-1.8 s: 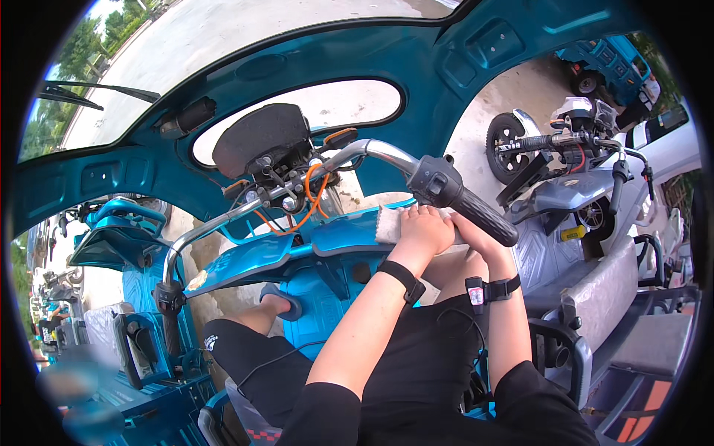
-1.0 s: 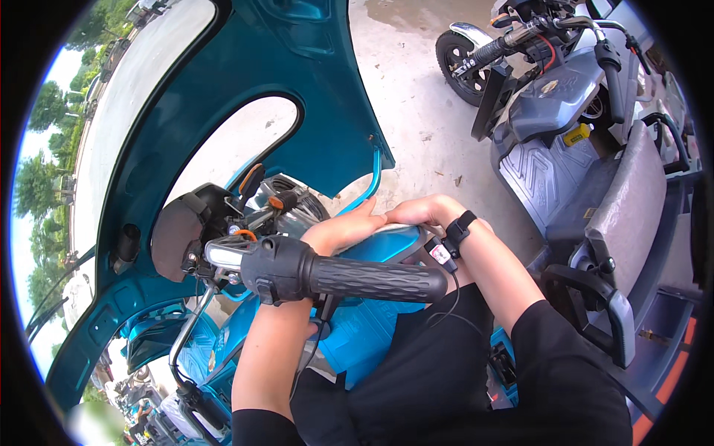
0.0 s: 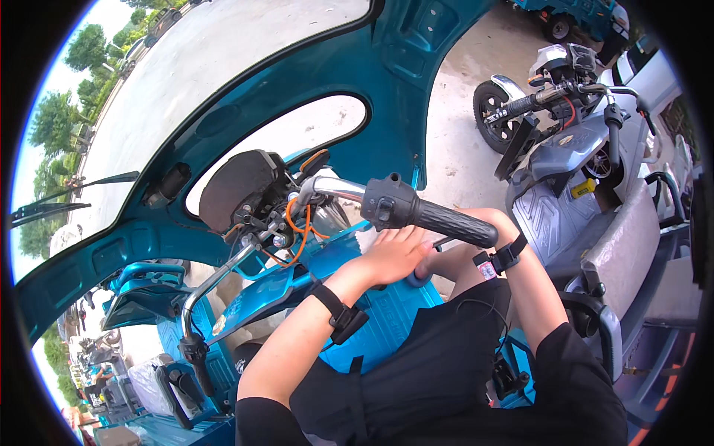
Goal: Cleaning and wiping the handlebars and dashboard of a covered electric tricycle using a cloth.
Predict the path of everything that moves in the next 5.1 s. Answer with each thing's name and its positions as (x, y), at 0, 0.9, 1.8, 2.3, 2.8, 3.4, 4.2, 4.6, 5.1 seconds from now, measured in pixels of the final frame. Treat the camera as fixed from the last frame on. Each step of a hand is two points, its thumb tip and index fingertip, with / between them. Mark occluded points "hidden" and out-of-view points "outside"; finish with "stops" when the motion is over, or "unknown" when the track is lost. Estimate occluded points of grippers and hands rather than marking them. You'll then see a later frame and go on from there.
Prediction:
light grey cleaning cloth: (414, 232) (403, 246) (252, 118) (316, 181) (429, 172) (405, 165) (371, 164) (365, 168) (354, 174)
left hand: (432, 244)/(428, 226) (399, 276)/(395, 244) (269, 188)/(250, 141) (360, 159)/(362, 138) (315, 147)/(343, 135) (297, 159)/(331, 150) (309, 158)/(332, 157) (324, 137)/(351, 152) (326, 151)/(345, 144)
right hand: (443, 243)/(435, 236) (419, 270)/(407, 234) (360, 201)/(274, 164) (380, 210)/(380, 168) (350, 189)/(350, 159) (337, 180)/(338, 162) (336, 195)/(331, 177) (364, 178)/(357, 162) (362, 149)/(361, 147)

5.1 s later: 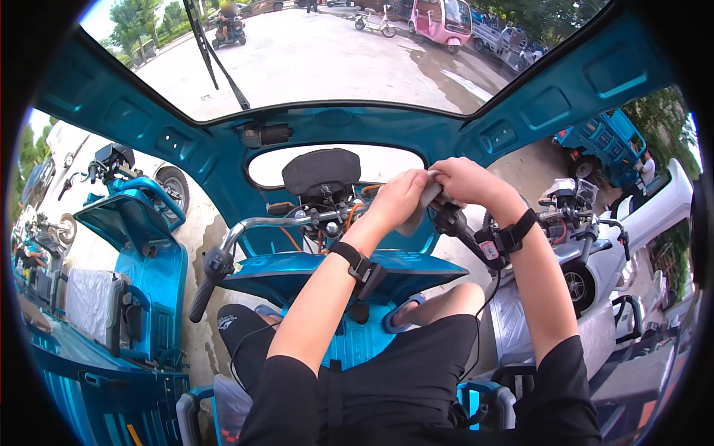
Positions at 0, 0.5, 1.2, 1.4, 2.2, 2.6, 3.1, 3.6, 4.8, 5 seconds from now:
light grey cleaning cloth: (424, 196) (426, 206) (418, 203) (418, 204) (423, 204) (419, 214) (415, 211) (448, 231) (429, 207) (430, 207)
left hand: (420, 174)/(422, 179) (456, 231)/(442, 202) (428, 226)/(429, 212) (430, 226)/(430, 215) (459, 242)/(445, 207) (454, 262)/(440, 222) (457, 245)/(439, 209) (446, 189)/(441, 187) (436, 230)/(429, 218) (436, 232)/(429, 229)
right hand: (439, 183)/(434, 183) (454, 214)/(442, 195) (436, 208)/(439, 204) (437, 209)/(439, 205) (447, 200)/(439, 188) (445, 219)/(446, 196) (444, 199)/(438, 196) (444, 195)/(435, 208) (454, 224)/(456, 204) (456, 222)/(456, 202)

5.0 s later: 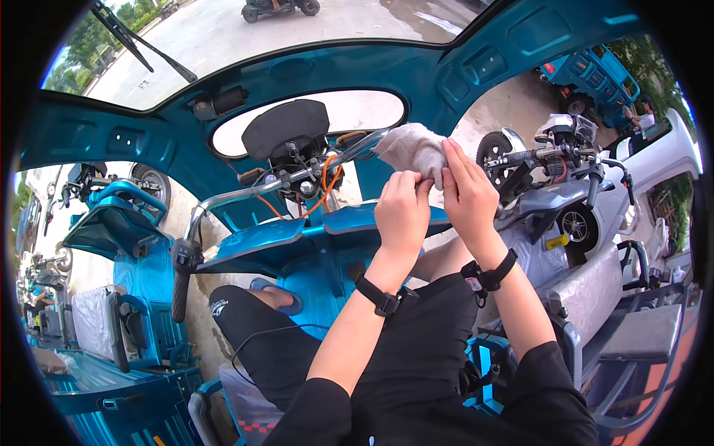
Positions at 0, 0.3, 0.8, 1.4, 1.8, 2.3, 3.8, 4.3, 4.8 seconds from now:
left hand: (426, 180)/(417, 178) (429, 181)/(422, 182) (416, 174)/(416, 179) (431, 181)/(419, 179) (418, 186)/(403, 159) (396, 163)/(413, 167) (446, 149)/(445, 155) (448, 157)/(443, 167) (405, 151)/(424, 150)
right hand: (448, 167)/(446, 143) (449, 167)/(447, 143) (428, 172)/(439, 137) (430, 169)/(444, 143) (441, 186)/(442, 142) (417, 178)/(442, 139) (435, 184)/(437, 139) (436, 177)/(447, 135) (434, 184)/(442, 137)

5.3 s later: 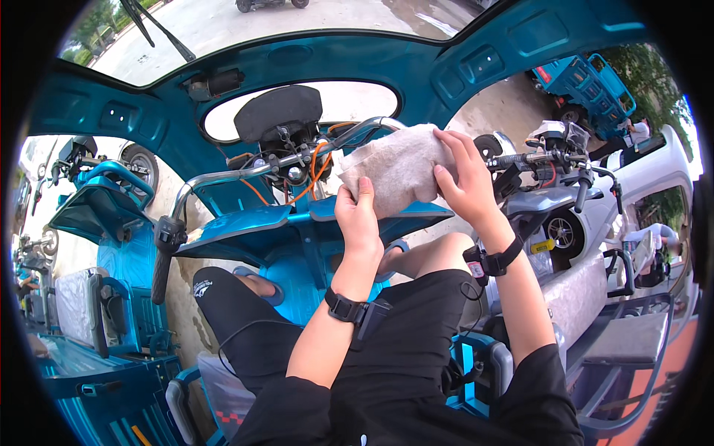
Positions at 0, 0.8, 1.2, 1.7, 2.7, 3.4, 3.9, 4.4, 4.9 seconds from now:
light grey cleaning cloth: (397, 169) (418, 160) (416, 137) (416, 136) (417, 141) (418, 141) (415, 139) (401, 142) (422, 146)
left hand: (366, 174)/(366, 168) (382, 178)/(376, 182) (436, 135)/(435, 136) (431, 134)/(429, 130) (400, 146)/(415, 135) (397, 143)/(411, 144) (403, 144)/(409, 137) (390, 139)/(400, 134) (397, 137)/(399, 131)
right hand: (441, 167)/(440, 133) (448, 143)/(451, 116) (423, 169)/(435, 122) (428, 168)/(439, 126) (421, 173)/(440, 127) (416, 169)/(442, 125) (416, 163)/(434, 123) (406, 151)/(406, 120) (422, 152)/(438, 110)

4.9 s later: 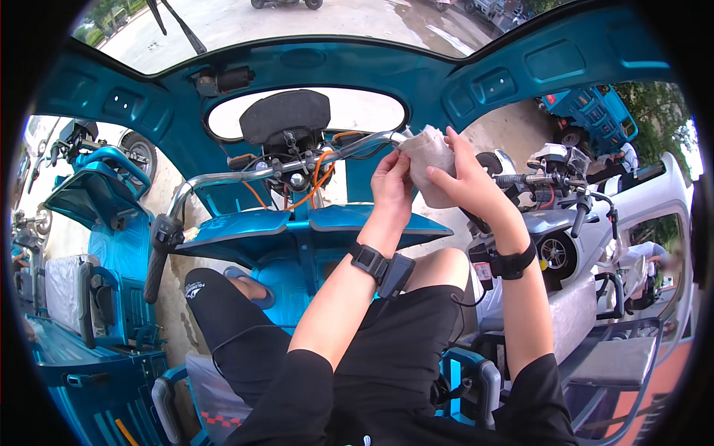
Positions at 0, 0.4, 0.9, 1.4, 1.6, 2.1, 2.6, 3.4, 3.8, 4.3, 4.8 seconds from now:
light grey cleaning cloth: (428, 163) (422, 159) (418, 160) (462, 194) (483, 219) (462, 234) (331, 313) (275, 89) (292, 107) (289, 130) (287, 94)
left hand: (404, 151)/(406, 145) (405, 146)/(419, 139) (406, 166)/(422, 156) (453, 200)/(472, 202) (474, 223)/(465, 220) (442, 229)/(435, 228) (326, 287)/(308, 277) (231, 80)/(213, 70) (288, 132)/(284, 111) (291, 164)/(284, 139) (276, 136)/(286, 106)
right hand: (429, 169)/(447, 128) (419, 173)/(430, 143) (418, 178)/(443, 141) (470, 222)/(480, 201) (479, 236)/(478, 225) (455, 260)/(452, 241) (328, 306)/(333, 271) (332, 78)/(334, 37) (287, 134)/(296, 120) (291, 146)/(301, 136) (294, 123)/(297, 105)

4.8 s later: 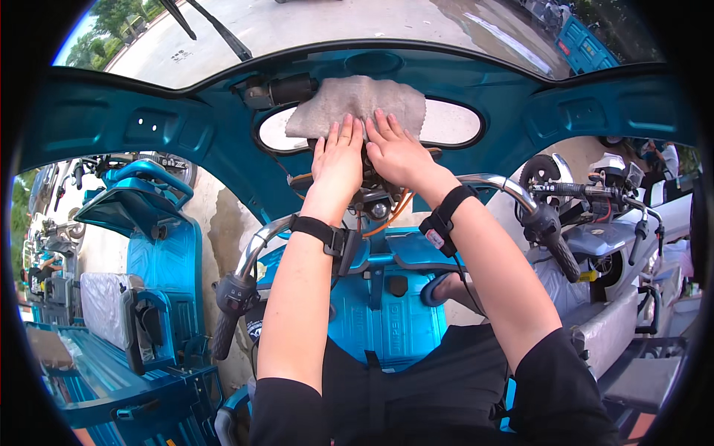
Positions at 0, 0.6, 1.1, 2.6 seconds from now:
light grey cleaning cloth: (357, 108) (355, 121) (352, 131) (346, 121)
left hand: (347, 158)/(356, 121) (340, 181)/(352, 143) (338, 180)/(359, 142) (333, 154)/(342, 109)
right hand: (370, 145)/(369, 120) (386, 172)/(364, 139) (396, 174)/(363, 145) (381, 150)/(353, 112)

